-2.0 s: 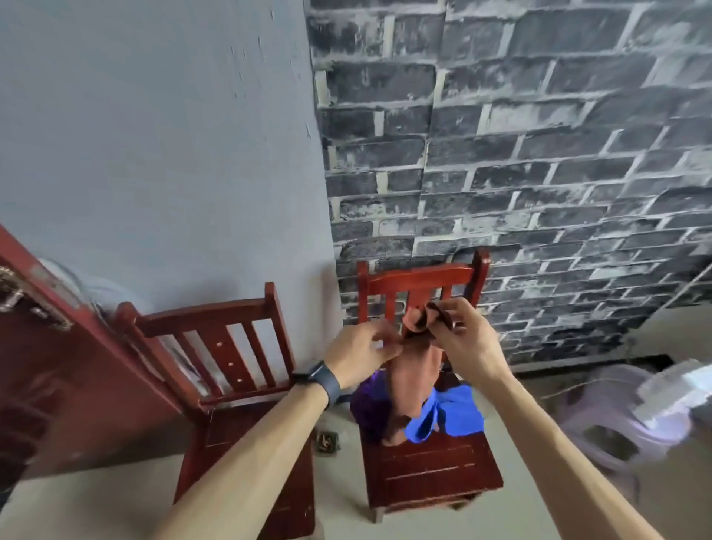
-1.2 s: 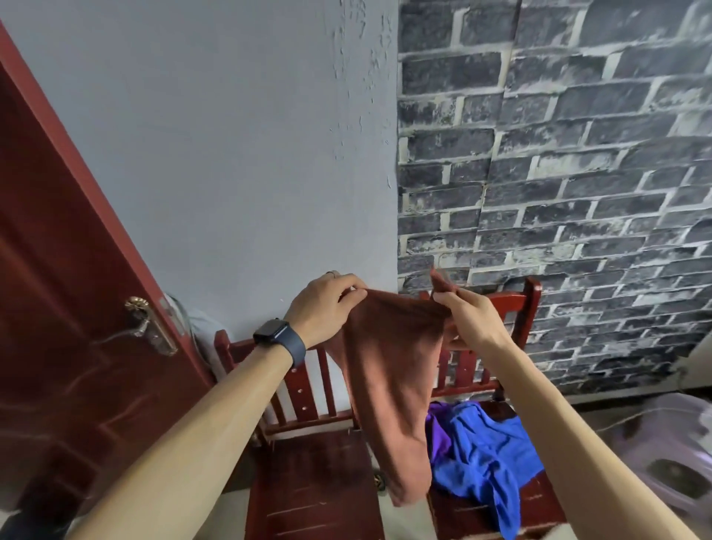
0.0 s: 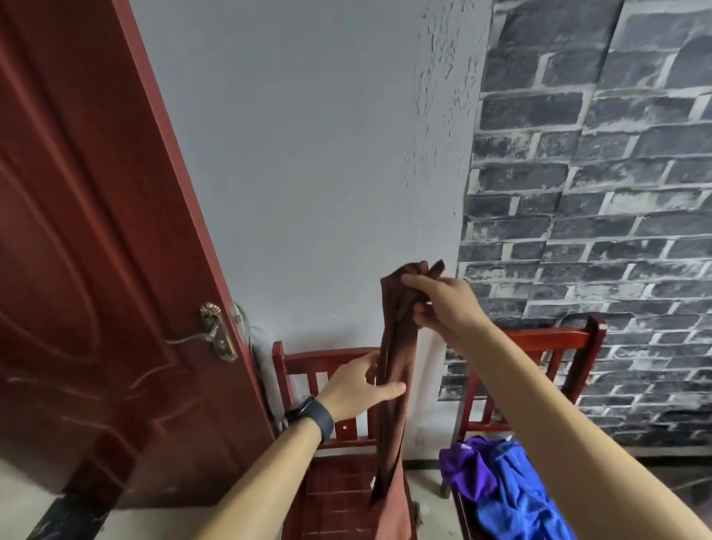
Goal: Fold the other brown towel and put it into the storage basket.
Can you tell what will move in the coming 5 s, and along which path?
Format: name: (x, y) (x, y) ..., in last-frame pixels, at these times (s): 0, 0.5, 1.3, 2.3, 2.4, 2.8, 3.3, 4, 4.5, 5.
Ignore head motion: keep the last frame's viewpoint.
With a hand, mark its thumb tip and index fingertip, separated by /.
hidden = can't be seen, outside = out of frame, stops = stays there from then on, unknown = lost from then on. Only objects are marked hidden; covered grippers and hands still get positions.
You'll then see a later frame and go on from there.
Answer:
brown towel: (395, 390) (410, 427) (396, 445) (403, 397) (401, 405) (374, 452) (363, 456) outside (343, 526) (344, 504)
left hand: (407, 383)/(399, 367) (419, 337)/(417, 340) (396, 376)/(394, 376) (292, 348)/(300, 359) (299, 355)/(303, 365) (318, 427)/(313, 384) (290, 416)/(292, 414) (258, 538)/outside (280, 482)/(273, 491) (302, 463)/(294, 453)
right hand: (401, 280)/(408, 288) (421, 382)/(419, 382) (428, 383)/(424, 395) (497, 350)/(489, 367) (494, 353)/(484, 369) (468, 383)/(474, 381) (452, 409)/(444, 395) (438, 526)/(438, 529) (416, 475)/(418, 479) (397, 461)/(403, 448)

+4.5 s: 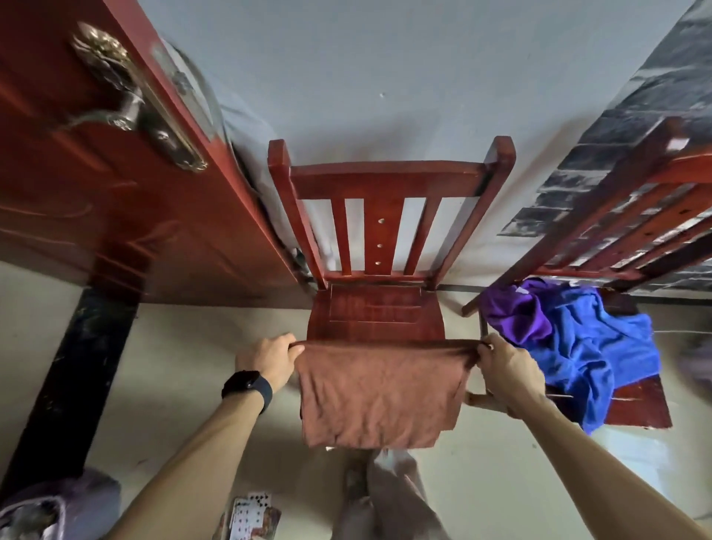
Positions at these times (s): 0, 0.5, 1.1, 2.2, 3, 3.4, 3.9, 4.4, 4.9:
brown towel: (383, 392) (375, 342) (377, 341) (379, 335) (379, 335) (379, 336) (377, 338) (367, 411) (380, 397)
left hand: (300, 339)/(293, 346) (325, 298)/(315, 286) (312, 401)/(310, 412) (327, 387)/(322, 387) (326, 393)/(326, 407) (327, 396)/(323, 408) (311, 383)/(304, 382) (247, 353)/(255, 348) (266, 374)/(264, 370)
right hand: (483, 345)/(481, 346) (441, 305)/(448, 289) (431, 411)/(439, 410) (443, 379)/(448, 376) (447, 387)/(448, 388) (447, 388)/(449, 390) (458, 388)/(458, 377) (479, 385)/(472, 356) (500, 391)/(500, 386)

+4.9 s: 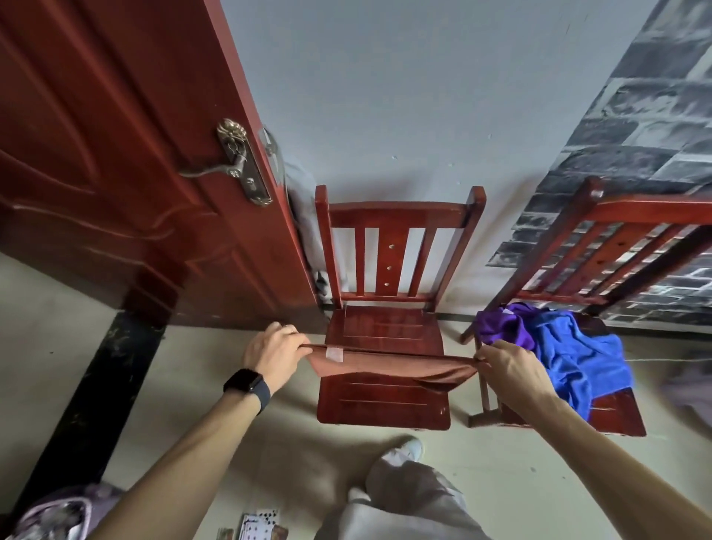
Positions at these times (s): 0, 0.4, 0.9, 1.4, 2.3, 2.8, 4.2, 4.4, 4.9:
brown towel: (392, 366) (391, 329) (393, 315) (388, 383) (387, 371) (387, 371) (391, 364) (392, 364) (389, 383)
left hand: (308, 347)/(306, 346) (318, 296)/(316, 294) (318, 348)/(322, 341) (331, 417)/(329, 414) (339, 342)/(339, 342) (339, 343)/(336, 340) (369, 391)/(358, 374) (367, 412)/(360, 413) (360, 431)/(348, 432)
right hand: (480, 362)/(481, 360) (473, 303)/(477, 303) (470, 348)/(474, 342) (454, 442)/(455, 439) (438, 348)/(439, 350) (438, 349)/(443, 351) (417, 422)/(426, 422) (414, 419)/(422, 423) (416, 441)/(426, 446)

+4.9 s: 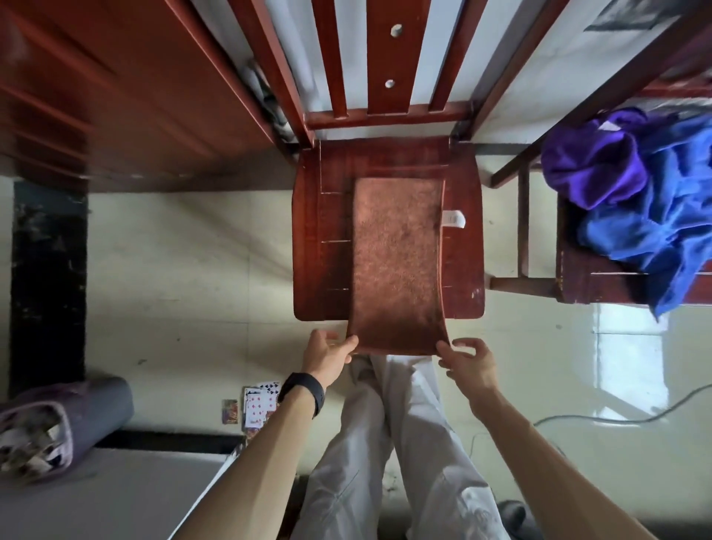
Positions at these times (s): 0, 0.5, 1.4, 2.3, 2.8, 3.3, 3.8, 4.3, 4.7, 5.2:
brown towel: (397, 265) (397, 257) (396, 242) (391, 242) (394, 242) (396, 245) (398, 246) (462, 237) hidden hidden
left hand: (357, 336)/(339, 336) (355, 294)/(359, 290) (358, 197)/(350, 205) (356, 253)/(345, 251) (378, 248)/(377, 211) (354, 237)/(343, 230) (360, 237)/(355, 233) (392, 215)/(393, 194) unknown
right hand: (439, 344)/(453, 347) (447, 310)/(448, 305) (441, 200)/(442, 210) (405, 258)/(413, 227) (405, 246)/(416, 213) (434, 236)/(448, 231) (431, 244)/(442, 235) (534, 249)/(528, 237) unknown

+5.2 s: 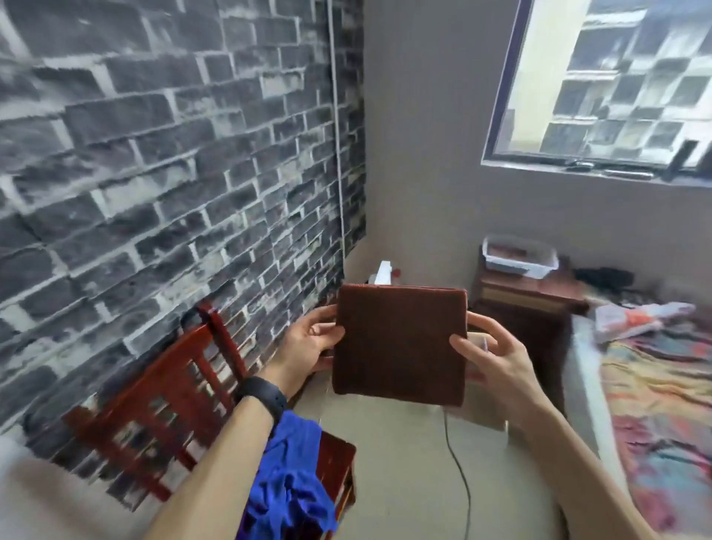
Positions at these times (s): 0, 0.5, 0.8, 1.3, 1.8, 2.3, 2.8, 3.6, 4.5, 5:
brown towel: (399, 343) (492, 228) (499, 201) (515, 193) (518, 229) (513, 236) (514, 234) (507, 245) (513, 228) hidden
left hand: (341, 331)/(346, 311) (444, 221)/(449, 210) (463, 195)/(468, 186) (487, 191)/(491, 186) (494, 233)/(495, 233) (495, 235)/(492, 237) (501, 234)/(499, 229) (504, 258)/(503, 246) (497, 232)/(492, 238) (441, 252)/(430, 252)
right hand: (453, 342)/(455, 317) (537, 225)/(539, 210) (535, 199)/(539, 190) (543, 192)/(547, 186) (536, 234)/(536, 233) (529, 244)/(530, 245) (527, 245)/(533, 248) (511, 256)/(515, 253) (512, 229)/(505, 235) (454, 224)/(447, 228)

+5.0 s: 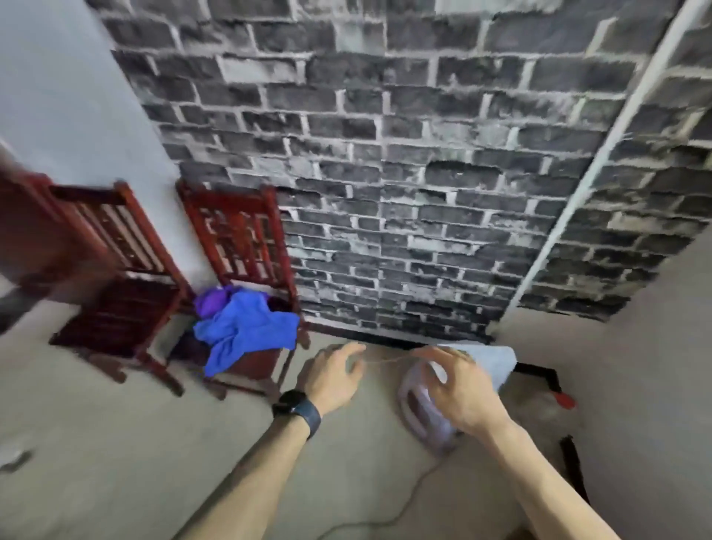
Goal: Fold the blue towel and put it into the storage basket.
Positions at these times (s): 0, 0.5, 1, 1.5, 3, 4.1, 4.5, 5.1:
blue towel: (245, 327) (245, 327) (245, 327) (245, 327) (219, 290) (49, 220) (28, 220) (24, 220)
left hand: (361, 363)/(365, 348) (89, 341)/(96, 326) (75, 295)/(84, 290) (82, 293)/(94, 293) (120, 279)/(133, 275) outside outside outside
right hand: (426, 370)/(413, 361) (167, 322)/(160, 313) (130, 272)/(126, 268) (128, 283)/(130, 283) (176, 270)/(187, 271) (9, 182)/(13, 186) outside outside

